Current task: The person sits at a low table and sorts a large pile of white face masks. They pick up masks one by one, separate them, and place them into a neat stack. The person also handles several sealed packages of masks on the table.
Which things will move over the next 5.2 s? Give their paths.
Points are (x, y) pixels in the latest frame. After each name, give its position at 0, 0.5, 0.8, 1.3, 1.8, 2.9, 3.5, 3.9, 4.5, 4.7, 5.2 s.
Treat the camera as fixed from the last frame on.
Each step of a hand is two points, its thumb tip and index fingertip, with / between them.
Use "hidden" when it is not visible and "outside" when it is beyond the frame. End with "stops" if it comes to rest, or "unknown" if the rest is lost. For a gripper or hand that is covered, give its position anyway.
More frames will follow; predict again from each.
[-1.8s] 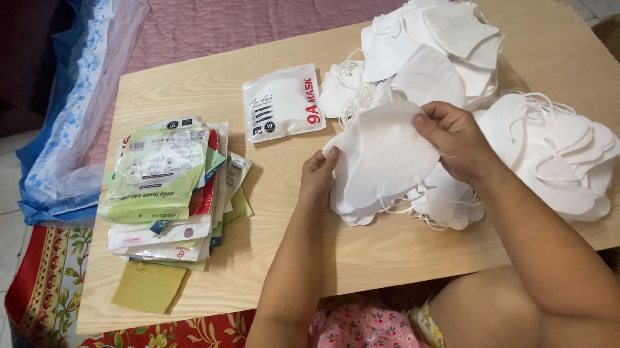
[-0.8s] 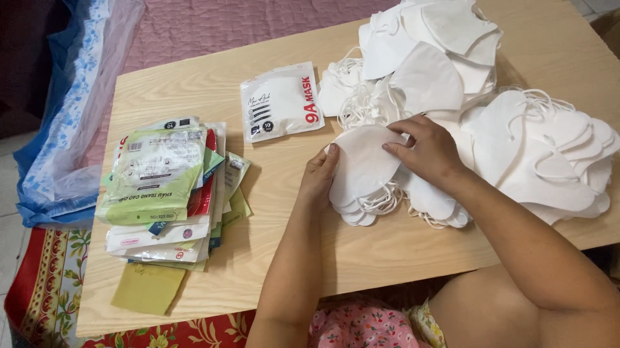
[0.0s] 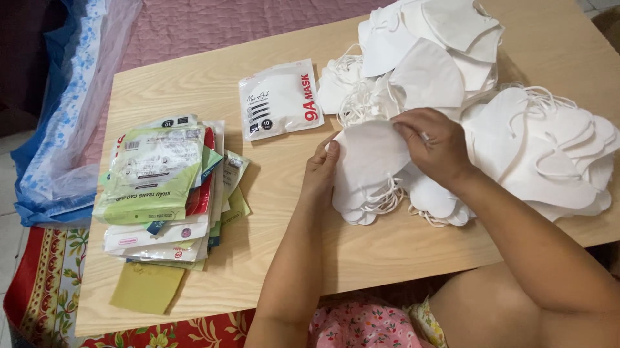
white face mask: (369, 158) (365, 164) (365, 163) (355, 162) (361, 164) hidden hidden hidden hidden hidden hidden
white face mask: hidden hidden (431, 164) (431, 164) (433, 165) (380, 168) (356, 169) (356, 170) hidden hidden hidden
white face mask: hidden hidden hidden hidden hidden hidden (423, 163) (428, 163) (393, 147) (405, 130) (386, 138)
left hand: (334, 139)/(341, 137) (346, 147)/(348, 139) (346, 147)/(344, 146) (331, 148)/(322, 128) (338, 152)/(347, 142) (329, 144)/(341, 157) (338, 158)/(340, 148) (337, 159)/(339, 149) (328, 137)/(347, 142) (321, 137)/(348, 143) (339, 144)/(346, 150)
right hand: (398, 121)/(391, 121) (383, 132)/(377, 127) (442, 142)/(443, 123) (448, 145)/(447, 130) (448, 139)/(453, 127) (415, 131)/(415, 122) (432, 151)/(435, 123) (449, 140)/(451, 125) (414, 121)/(423, 108) (432, 103)/(439, 93) (414, 115)/(425, 107)

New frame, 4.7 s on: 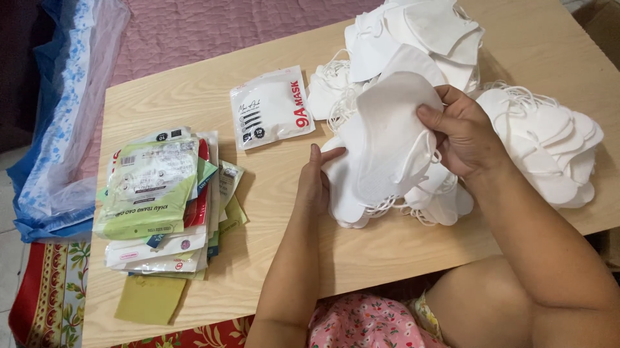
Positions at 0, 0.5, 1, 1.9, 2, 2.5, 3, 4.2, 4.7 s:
stack of white face masks: (347, 186) (353, 184) (355, 183) (354, 180) (354, 180) (352, 178) (358, 184) (359, 185) (333, 170)
white face mask: (393, 135) (377, 143) (358, 175) (353, 172) (353, 173) (351, 171) hidden hidden hidden
white face mask: hidden hidden hidden (419, 175) (419, 173) (425, 144) (363, 177) hidden hidden
left hand: (314, 144)/(340, 148) (332, 149)/(339, 155) (336, 157)/(335, 151) (328, 162)/(332, 149) (328, 163)/(332, 150) (327, 161)/(332, 148) (343, 161)/(341, 157) (341, 158)/(339, 156) (296, 142)/(298, 140)
right hand: (418, 109)/(425, 98) (403, 119)/(413, 110) (395, 142)/(396, 117) (420, 150)/(422, 137) (420, 155)/(419, 140) (444, 125)/(448, 118) (388, 140)/(387, 118) (385, 130)/(380, 117) (360, 173)/(374, 136)

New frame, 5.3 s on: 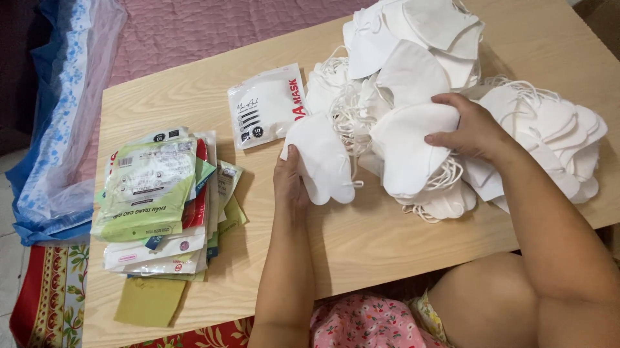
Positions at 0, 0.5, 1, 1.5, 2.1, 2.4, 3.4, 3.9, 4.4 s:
stack of white face masks: (321, 159) (347, 171) (353, 173) (349, 173) (341, 174) (354, 176) (353, 175) (346, 169) (338, 171)
bunch of white face masks: (414, 150) (418, 169) (418, 169) (418, 169) hidden hidden hidden hidden hidden
white face mask: hidden (413, 122) (354, 171) (349, 170) hidden hidden hidden hidden hidden
white face mask: hidden hidden (414, 151) (410, 154) (387, 147) (355, 174) hidden hidden hidden
white face mask: hidden hidden hidden hidden hidden (409, 161) (359, 167) (347, 166) hidden
white face mask: hidden hidden hidden hidden hidden hidden hidden (404, 156) (390, 156)
left hand: (293, 143)/(295, 139) (329, 159)/(334, 151) (334, 158)/(323, 136) (330, 161)/(331, 151) (320, 146)/(332, 149) (335, 158)/(327, 143) (340, 157)/(335, 153) (322, 161)/(326, 147) (313, 145)/(327, 149)
right hand: (428, 142)/(435, 100) (444, 105)/(443, 104) (427, 129)/(430, 106) (431, 135)/(433, 127) (416, 127)/(422, 111) (412, 130)/(409, 111) (382, 139)/(385, 128) (422, 148)/(429, 130) (412, 121)/(417, 111)

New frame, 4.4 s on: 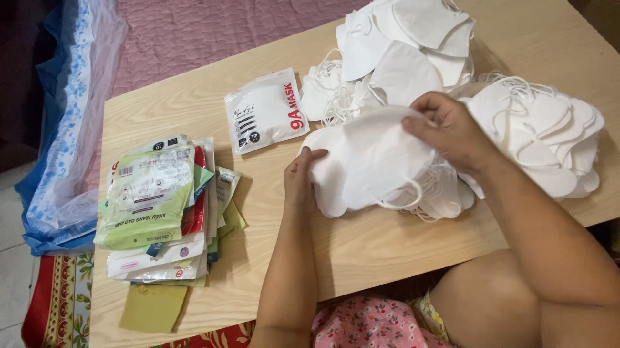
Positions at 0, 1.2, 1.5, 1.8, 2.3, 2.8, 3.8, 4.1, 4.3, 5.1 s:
stack of white face masks: (334, 174) (341, 169) (337, 170) (347, 175) (343, 174) (343, 174) (348, 178) (340, 174) (335, 172) (339, 177)
white face mask: (384, 157) (342, 167) (337, 168) hidden hidden hidden hidden hidden hidden hidden
white face mask: hidden (399, 157) (403, 139) (350, 174) (345, 174) (346, 174) hidden hidden hidden hidden
white face mask: hidden hidden hidden hidden (398, 154) (415, 103) (357, 171) (340, 173) (335, 171) hidden
white face mask: hidden hidden hidden hidden hidden hidden hidden (399, 161) (399, 161) (364, 175)
left hand: (307, 149)/(322, 152) (317, 164)/(320, 154) (315, 164)/(319, 153) (334, 157)/(334, 159) (325, 152)/(321, 157) (327, 158)/(318, 158) (330, 156)/(323, 147) (319, 163)/(316, 148) (316, 165)/(316, 156) (317, 157)/(322, 156)
right hand: (403, 121)/(408, 111) (415, 144)/(419, 131) (424, 120)/(431, 97) (367, 153)/(370, 123) (409, 143)/(413, 123) (451, 86)/(458, 78) (388, 140)/(389, 128) (409, 134)/(410, 121) (410, 147)/(413, 124) (380, 136)/(385, 136)

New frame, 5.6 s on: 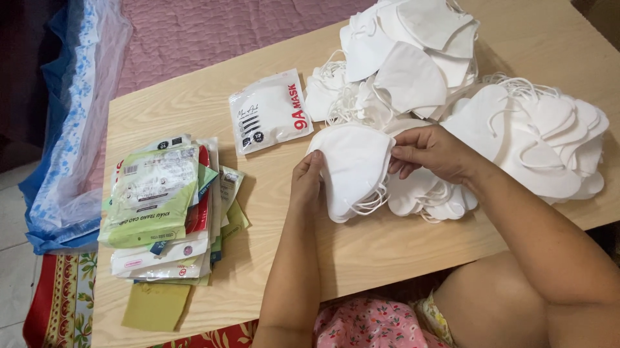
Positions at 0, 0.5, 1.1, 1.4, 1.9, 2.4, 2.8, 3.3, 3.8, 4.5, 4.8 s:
stack of white face masks: (351, 171) (343, 172) (346, 172) (346, 171) (347, 171) (347, 170) (349, 172) (347, 170) (344, 170) (347, 173) (300, 159)
white face mask: hidden (411, 106) (347, 166) (347, 166) (348, 165) (349, 166) hidden hidden hidden hidden hidden
white face mask: hidden hidden (407, 167) (407, 167) (406, 164) (423, 130) (355, 162) (348, 165) (344, 168) hidden hidden
white face mask: hidden hidden hidden hidden hidden hidden hidden (407, 157) (409, 137) (359, 170) hidden
left hand: (317, 152)/(325, 154) (319, 152)/(325, 154) (324, 153)/(323, 154) (323, 152)/(323, 152) (324, 151)/(323, 153) (329, 154)/(326, 154) (310, 146)/(321, 139) (325, 149)/(326, 148) (326, 157)/(336, 147) (336, 152)/(335, 141) (284, 147)/(265, 127)
right hand: (392, 153)/(385, 151) (456, 92)/(450, 88) (415, 147)/(413, 129) (417, 151)/(423, 134) (417, 150)/(422, 137) (459, 95)/(453, 90) (382, 128)/(377, 126) (420, 137)/(422, 107) (436, 112)/(438, 108) (378, 138)/(378, 132) (370, 139)/(368, 130)

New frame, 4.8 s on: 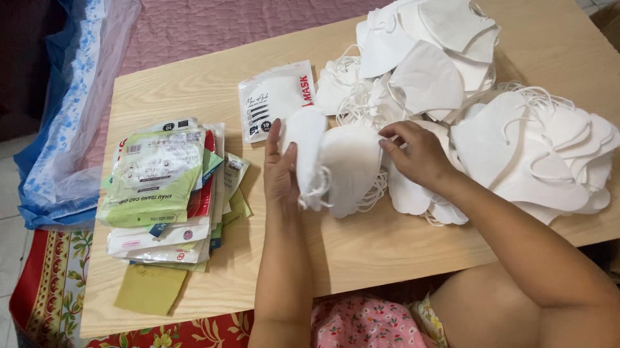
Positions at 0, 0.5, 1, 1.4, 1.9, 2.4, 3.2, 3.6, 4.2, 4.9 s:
stack of white face masks: (309, 157) (304, 162) (296, 162) (301, 159) (339, 166) (340, 166) (347, 169) (324, 153) (327, 155) (311, 147)
bunch of white face masks: (351, 168) (351, 168) (341, 175) (385, 151) (399, 159) (384, 193) (384, 193) (383, 167) (419, 167) (430, 174)
white face mask: hidden hidden hidden hidden (399, 150) (422, 114) (352, 165) (324, 150) (326, 152) (311, 145)
white face mask: hidden hidden hidden hidden hidden hidden hidden hidden (375, 163) (399, 111)
left hand: (294, 143)/(277, 121) (288, 153)/(286, 143) (280, 153)/(278, 143) (286, 150)/(283, 140) (320, 154)/(321, 145) (318, 154)/(319, 143) (329, 152)/(328, 147) (301, 143)/(299, 137) (303, 147)/(303, 137) (282, 144)/(282, 134)
right hand: (383, 141)/(382, 133) (377, 151)/(379, 144) (350, 172)/(355, 124) (403, 143)/(405, 121) (419, 146)/(431, 111) (451, 101)/(464, 94) (376, 149)/(381, 132) (411, 144)/(416, 110) (410, 133)/(403, 119) (430, 102)/(435, 96)

